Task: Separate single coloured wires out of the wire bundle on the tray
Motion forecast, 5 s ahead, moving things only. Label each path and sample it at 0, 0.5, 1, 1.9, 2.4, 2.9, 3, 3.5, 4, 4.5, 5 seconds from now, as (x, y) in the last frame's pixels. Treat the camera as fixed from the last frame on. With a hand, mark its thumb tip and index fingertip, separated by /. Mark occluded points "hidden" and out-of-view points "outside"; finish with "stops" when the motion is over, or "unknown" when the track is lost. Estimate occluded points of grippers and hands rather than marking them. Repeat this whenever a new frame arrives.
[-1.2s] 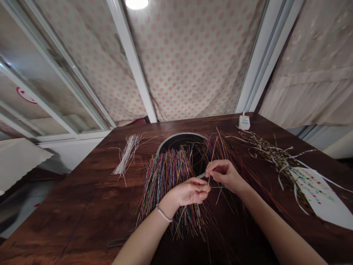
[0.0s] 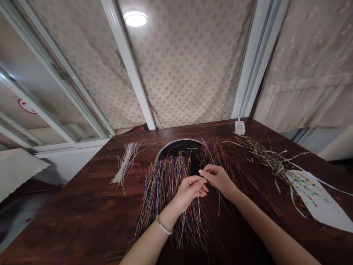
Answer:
small bunch of thin white wires: (201, 180) (196, 176) (188, 172) (180, 168) (192, 171) (201, 175) (203, 175) (208, 179) (201, 176) stops
left hand: (205, 180)/(208, 183) (202, 177)/(202, 181) (194, 172)/(194, 174) (185, 168)/(185, 171) (196, 174)/(195, 172) (204, 181)/(199, 166) (203, 180)/(202, 168) (206, 183)/(214, 183) (202, 179)/(201, 189) (200, 176)/(204, 185) (199, 176)/(204, 184)
right hand: (200, 172)/(203, 177) (200, 173)/(202, 178) (203, 173)/(202, 175) (219, 167)/(221, 170) (211, 162)/(206, 168) (207, 166)/(203, 172) (208, 165)/(206, 173) (210, 169)/(206, 176) (200, 179)/(200, 176) stops

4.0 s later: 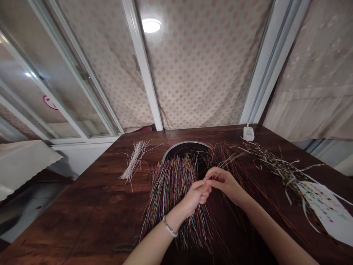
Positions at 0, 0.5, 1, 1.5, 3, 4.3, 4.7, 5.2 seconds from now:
small bunch of thin white wires: (210, 179) (208, 179) (208, 179) (208, 180) (209, 178) (197, 160) (198, 171) (207, 170)
left hand: (210, 182)/(209, 192) (208, 178)/(211, 188) (207, 179)/(211, 187) (207, 181)/(205, 185) (212, 189)/(216, 192) (190, 157)/(186, 168) (197, 176)/(195, 188) (207, 171)/(208, 180)
right hand: (208, 182)/(208, 178) (208, 179)/(207, 178) (209, 180)/(209, 179) (209, 181)/(209, 180) (222, 166)/(227, 153) (239, 167)/(240, 159) (236, 161)/(236, 157) (225, 167)/(224, 165)

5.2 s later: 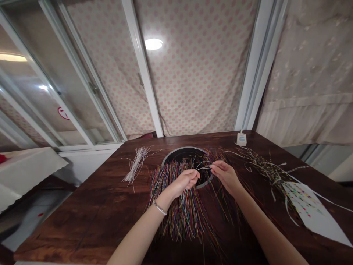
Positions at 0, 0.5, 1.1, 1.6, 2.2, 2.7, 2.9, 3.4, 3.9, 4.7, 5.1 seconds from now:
small bunch of thin white wires: (199, 170) (202, 175) (204, 175) (202, 174) (171, 165) (136, 161) (138, 160) hidden hidden hidden hidden
small bunch of white and coloured wires: hidden hidden hidden hidden hidden hidden hidden (203, 176) (210, 178) (221, 170) (210, 174)
left hand: (198, 171)/(199, 178) (203, 178)/(204, 185) (197, 179)/(200, 190) (193, 179)/(194, 189) (162, 173)/(162, 181) (136, 166)/(134, 166) (149, 163)/(148, 160) (195, 187)/(195, 177) (189, 190)/(194, 179) (189, 187)/(194, 178) (196, 175)/(198, 168)
right hand: (213, 167)/(214, 166) (204, 175)/(202, 174) (212, 169)/(212, 172) (219, 166)/(222, 168) (222, 162)/(222, 164) (201, 178)/(201, 179) (197, 188)/(190, 183) (204, 182)/(203, 185) (212, 180)/(212, 181) (218, 165)/(219, 166) (208, 170)/(209, 172)

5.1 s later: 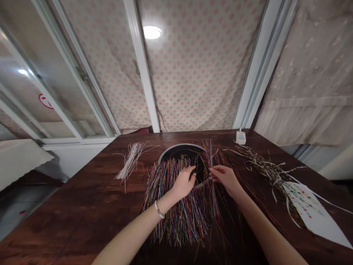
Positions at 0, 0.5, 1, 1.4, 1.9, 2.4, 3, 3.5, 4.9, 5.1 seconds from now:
small bunch of white and coloured wires: (212, 173) (207, 173) (225, 165) (208, 173) (204, 174) stops
left hand: (196, 174)/(198, 167) (202, 166)/(205, 168) (199, 168)/(195, 164) (204, 165)/(208, 167) (203, 166)/(208, 166) (204, 166)/(208, 165) (207, 171)/(208, 164) (207, 171)/(206, 163) (206, 170)/(208, 167) (206, 170)/(208, 167)
right hand: (210, 170)/(210, 171) (206, 173)/(206, 173) (224, 161)/(226, 162) (207, 171)/(208, 171) (204, 172)/(203, 174) (204, 173)/(203, 173) (205, 173)/(203, 174) (205, 172)/(203, 173) (205, 174)/(204, 174) (206, 175)/(206, 175)

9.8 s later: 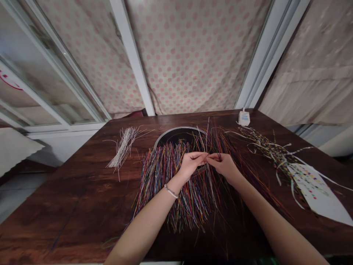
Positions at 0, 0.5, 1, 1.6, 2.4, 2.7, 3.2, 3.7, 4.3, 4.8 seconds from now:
small bunch of white and coloured wires: (207, 160) (213, 156) (207, 161) (202, 160) (203, 159) (202, 157) (129, 145) (120, 152) hidden hidden
left hand: (207, 155)/(208, 154) (205, 155)/(205, 150) (205, 155)/(209, 154) (200, 151)/(206, 154) (203, 151)/(206, 158) (200, 149)/(203, 154) (134, 133)/(137, 131) (129, 147)/(124, 141) (193, 161)/(196, 156) (192, 161)/(191, 161)
right hand: (207, 159)/(206, 160) (214, 152)/(216, 155) (207, 158)/(208, 161) (209, 154)/(209, 158) (206, 159)/(206, 163) (212, 154)/(214, 157) (223, 154)/(225, 149) (225, 157)/(224, 147) (204, 170)/(196, 167) (207, 165)/(205, 168)

